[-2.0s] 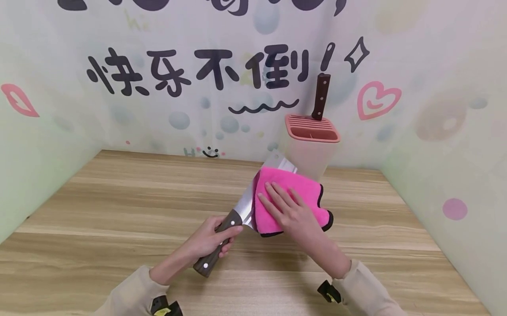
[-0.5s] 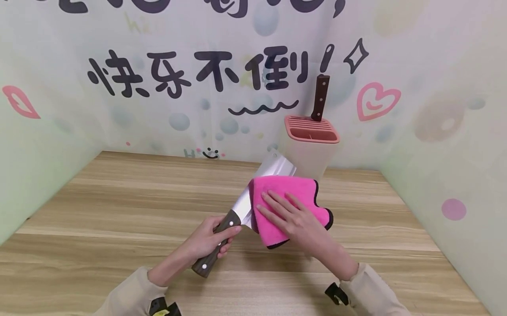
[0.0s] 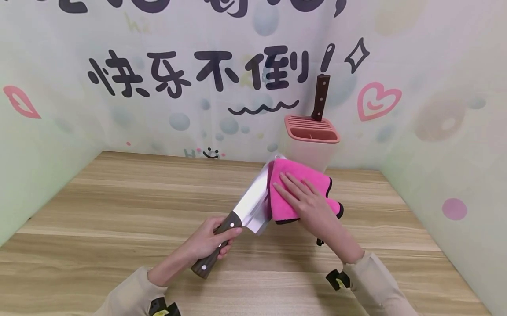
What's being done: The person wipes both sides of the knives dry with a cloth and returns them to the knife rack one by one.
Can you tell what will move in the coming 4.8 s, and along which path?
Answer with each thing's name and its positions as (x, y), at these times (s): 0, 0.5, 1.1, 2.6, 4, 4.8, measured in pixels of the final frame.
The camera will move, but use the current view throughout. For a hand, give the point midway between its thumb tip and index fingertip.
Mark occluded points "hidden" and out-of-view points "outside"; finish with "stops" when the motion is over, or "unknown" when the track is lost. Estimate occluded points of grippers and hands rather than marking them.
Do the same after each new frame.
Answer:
steel cleaver with dark wooden handle: (252, 205) (254, 206) (254, 206) (242, 201) (246, 201) (251, 204)
pink cloth with black trim: (301, 191) (309, 185) (308, 187) (280, 214) (287, 205) (297, 187)
right hand: (284, 194) (295, 186) (293, 185) (258, 215) (266, 208) (280, 189)

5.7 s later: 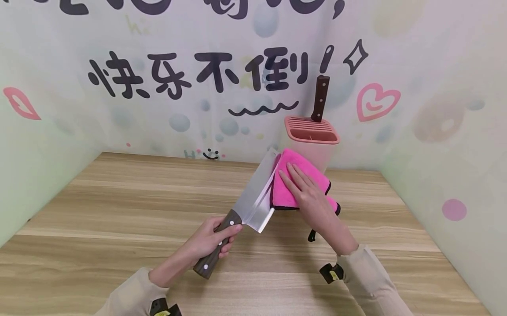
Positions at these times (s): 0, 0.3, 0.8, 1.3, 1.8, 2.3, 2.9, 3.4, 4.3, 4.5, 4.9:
steel cleaver with dark wooden handle: (253, 204) (251, 203) (247, 199) (241, 194) (238, 196) (237, 202) (233, 216) (243, 209) (256, 211) stops
pink cloth with black trim: (302, 183) (300, 188) (291, 202) (281, 216) (277, 217) (275, 215) (274, 209) (283, 195) (297, 180) stops
left hand: (239, 230) (239, 229) (238, 227) (237, 222) (238, 226) (240, 230) (242, 233) (244, 234) stops
right hand: (286, 183) (281, 189) (270, 202) (259, 218) (257, 220) (254, 217) (251, 211) (262, 197) (280, 180) stops

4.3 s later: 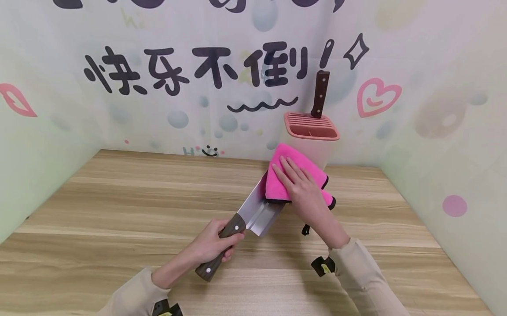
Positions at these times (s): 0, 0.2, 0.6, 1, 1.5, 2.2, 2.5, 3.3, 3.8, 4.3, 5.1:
steel cleaver with dark wooden handle: (255, 209) (255, 208) (254, 207) (247, 204) (239, 203) (240, 202) (239, 203) (252, 205) (254, 205) (252, 203) (241, 199)
pink cloth with black trim: (296, 177) (298, 175) (298, 179) (289, 190) (279, 207) (279, 208) (280, 208) (295, 186) (301, 182) (295, 193) (283, 216)
left hand: (243, 237) (243, 236) (242, 235) (241, 233) (241, 231) (242, 230) (242, 230) (243, 233) (243, 234) (242, 232) (242, 226)
right hand: (280, 177) (280, 177) (281, 177) (269, 190) (256, 207) (257, 210) (260, 211) (278, 190) (284, 184) (275, 195) (263, 219)

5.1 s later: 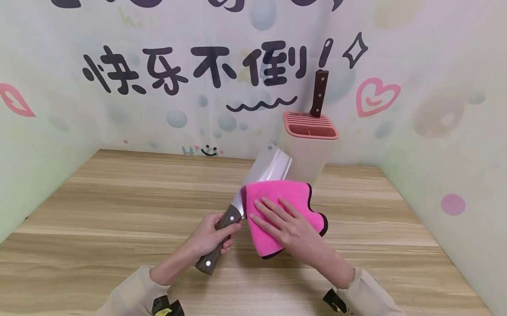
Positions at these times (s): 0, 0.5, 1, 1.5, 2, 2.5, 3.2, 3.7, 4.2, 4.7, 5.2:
steel cleaver with dark wooden handle: (240, 198) (248, 200) (251, 202) (250, 203) (249, 203) (251, 202) (248, 192) (243, 188) (256, 166) (249, 166) (241, 171)
pink cloth with black trim: (282, 216) (291, 206) (299, 187) (303, 182) (304, 181) (304, 179) (292, 189) (275, 200) (265, 208) (261, 213) (257, 224)
left hand: (241, 226) (241, 229) (240, 230) (239, 232) (238, 233) (240, 230) (245, 219) (241, 210) (237, 206) (233, 196) (228, 187)
right hand: (262, 218) (272, 208) (281, 191) (287, 185) (289, 182) (292, 178) (273, 189) (256, 198) (243, 209) (234, 214) (231, 232)

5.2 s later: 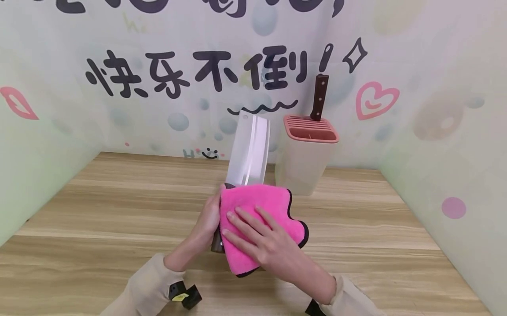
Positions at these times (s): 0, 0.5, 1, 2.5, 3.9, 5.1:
pink cloth with black trim: (259, 226) (257, 233) (256, 237) (258, 218) (260, 231) (264, 230)
right hand: (234, 234) (234, 246) (235, 251) (241, 211) (236, 236) (241, 236)

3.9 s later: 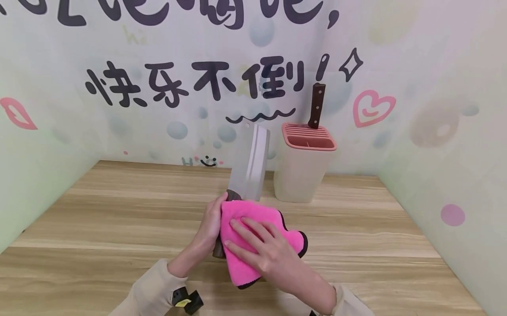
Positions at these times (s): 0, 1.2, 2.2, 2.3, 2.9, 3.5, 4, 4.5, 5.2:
steel cleaver with dark wooden handle: (244, 182) (244, 183) (245, 180) (244, 181) (236, 178) (235, 176) (227, 178) (227, 181) (232, 180)
pink cloth with black trim: (258, 240) (262, 239) (266, 227) (265, 230) (262, 247) (260, 255) (260, 260) (269, 231) (261, 228)
right hand: (234, 245) (239, 245) (245, 226) (243, 228) (238, 249) (236, 263) (239, 265) (247, 232) (241, 225)

